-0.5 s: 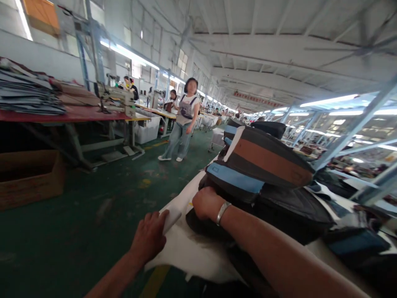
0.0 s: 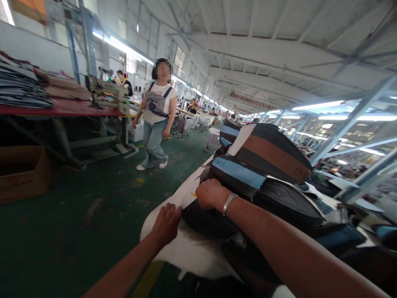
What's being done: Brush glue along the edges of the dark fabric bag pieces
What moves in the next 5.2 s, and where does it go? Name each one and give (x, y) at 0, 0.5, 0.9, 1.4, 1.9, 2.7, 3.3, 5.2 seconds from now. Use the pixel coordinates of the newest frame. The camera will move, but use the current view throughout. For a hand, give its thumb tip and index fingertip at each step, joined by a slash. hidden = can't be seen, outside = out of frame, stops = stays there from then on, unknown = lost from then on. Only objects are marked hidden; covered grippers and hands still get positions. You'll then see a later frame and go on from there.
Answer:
small white box with cable: (177, 207) (177, 223) hidden hidden hidden hidden hidden hidden
yellow-handled glue brush: hidden (218, 219) (373, 292) outside hidden outside outside outside
dark bag piece with brown stripe and patterned lining: (270, 155) (270, 155) (278, 153) (296, 151) (320, 204) outside outside (344, 273)
left hand: (171, 226)/(180, 209) (143, 166)/(134, 162) (275, 129)/(265, 117) (351, 163)/(326, 154) unknown

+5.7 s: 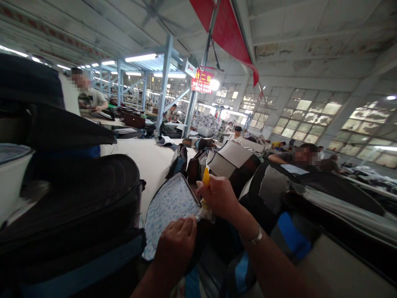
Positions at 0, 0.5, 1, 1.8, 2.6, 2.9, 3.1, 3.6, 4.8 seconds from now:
yellow-handled glue brush: (205, 192) (203, 189) (215, 190) (219, 212) (215, 184) (214, 186) (224, 179) (272, 177) (214, 200)
dark bag piece with brown stripe and patterned lining: (178, 217) (178, 219) (183, 223) (184, 234) (192, 240) (192, 239) (196, 236) (204, 222) (191, 243)
left hand: (188, 227)/(196, 221) (189, 229)/(196, 222) (186, 216)/(191, 211) (177, 201)/(173, 191) (186, 210)/(186, 209) (186, 211)/(184, 209) (187, 208)/(185, 206) (187, 175)/(189, 175) (197, 234)/(195, 238)
right hand: (201, 181)/(207, 192) (196, 179)/(202, 186) (211, 179)/(215, 191) (226, 194)/(223, 204) (227, 168)/(220, 177) (220, 173)/(212, 180) (225, 172)/(219, 177) (287, 172)/(272, 176) (216, 182)/(215, 192)

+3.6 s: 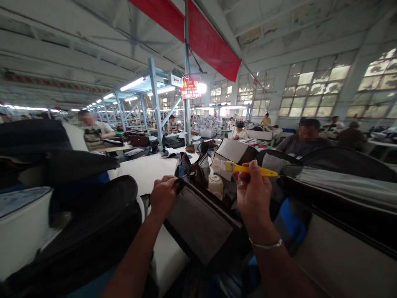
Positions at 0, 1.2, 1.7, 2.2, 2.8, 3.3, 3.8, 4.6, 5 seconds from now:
yellow-handled glue brush: (246, 170) (192, 202) (200, 200) (187, 206) (189, 191) (217, 191) (195, 224) (188, 199) (251, 196)
dark bag piece with brown stripe and patterned lining: (200, 223) (185, 244) (183, 248) (185, 245) (187, 238) (183, 250) (182, 239) (188, 245) (190, 231)
left hand: (178, 183)/(181, 182) (189, 236)/(189, 239) (184, 238)/(184, 244) (187, 235)/(189, 241) (188, 242)/(195, 234) (176, 232)/(177, 228) (185, 243)/(172, 225) (176, 224)/(180, 223) (178, 216)/(159, 199)
right hand: (256, 162)/(247, 168) (190, 186)/(194, 195) (190, 191)/(196, 201) (181, 197)/(188, 205) (179, 197)/(187, 200) (222, 176)/(223, 189) (199, 203)/(200, 215) (188, 193)/(189, 199) (259, 185)/(251, 191)

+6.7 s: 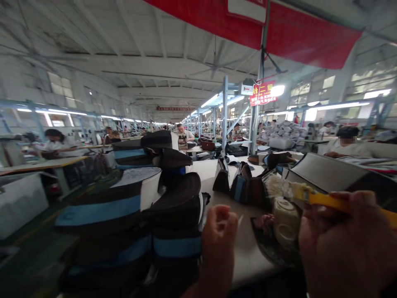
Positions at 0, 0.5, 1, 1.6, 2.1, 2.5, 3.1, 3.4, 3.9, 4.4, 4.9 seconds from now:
yellow-handled glue brush: (326, 200) hidden hidden (288, 203) (283, 218) (283, 220) (293, 205) (260, 202) (263, 204) (273, 219) (255, 215)
dark bag piece with black curved panel: (176, 199) (178, 198) (204, 211) (237, 228) (238, 221) (239, 234) (236, 241) (239, 246) (239, 251) (240, 253) (237, 251)
left hand: (228, 206)/(222, 204) (169, 201)/(176, 211) unknown

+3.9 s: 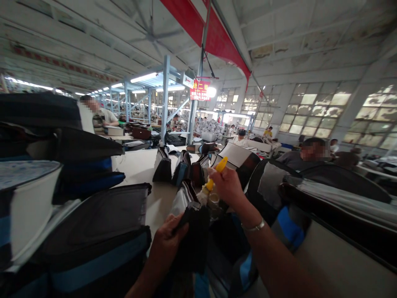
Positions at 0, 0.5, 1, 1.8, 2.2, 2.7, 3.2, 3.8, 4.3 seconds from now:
yellow-handled glue brush: (212, 180) (218, 189) (205, 191) (213, 211) (215, 197) (215, 177) (226, 170) (252, 181) (238, 195)
dark bag piece with black curved panel: (190, 228) (191, 229) (188, 228) (192, 235) (188, 238) (194, 238) (194, 231) (195, 223) (188, 227)
left hand: (188, 223)/(191, 213) (188, 226)/(191, 215) (191, 239)/(198, 225) (185, 221)/(186, 211) (184, 218)/(186, 214) (187, 213)/(189, 219) (185, 199)/(186, 202) (189, 188)/(186, 186) (180, 228)/(174, 226)
right hand: (205, 171)/(210, 183) (215, 179)/(219, 189) (197, 185)/(202, 190) (219, 194)/(218, 208) (226, 182)/(223, 193) (211, 167)/(209, 178) (226, 162)/(220, 168) (263, 173)/(255, 180) (245, 187)/(243, 197)

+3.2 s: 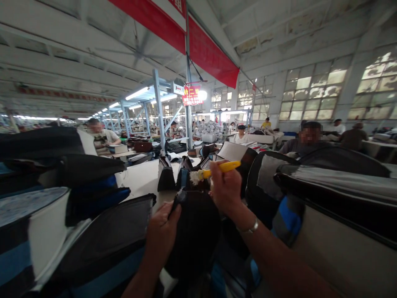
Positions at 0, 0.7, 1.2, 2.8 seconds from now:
yellow-handled glue brush: (213, 171) (243, 178) (237, 193) (203, 200)
dark bag piece with black curved panel: (193, 233) (200, 226) (194, 231) (182, 247)
left hand: (181, 204)/(184, 207) (190, 193)/(187, 191) (186, 232)/(181, 231) (181, 244)/(186, 235)
right hand: (211, 164)/(209, 170) (251, 169)/(246, 176) (243, 183)/(242, 194) (197, 195)/(204, 204)

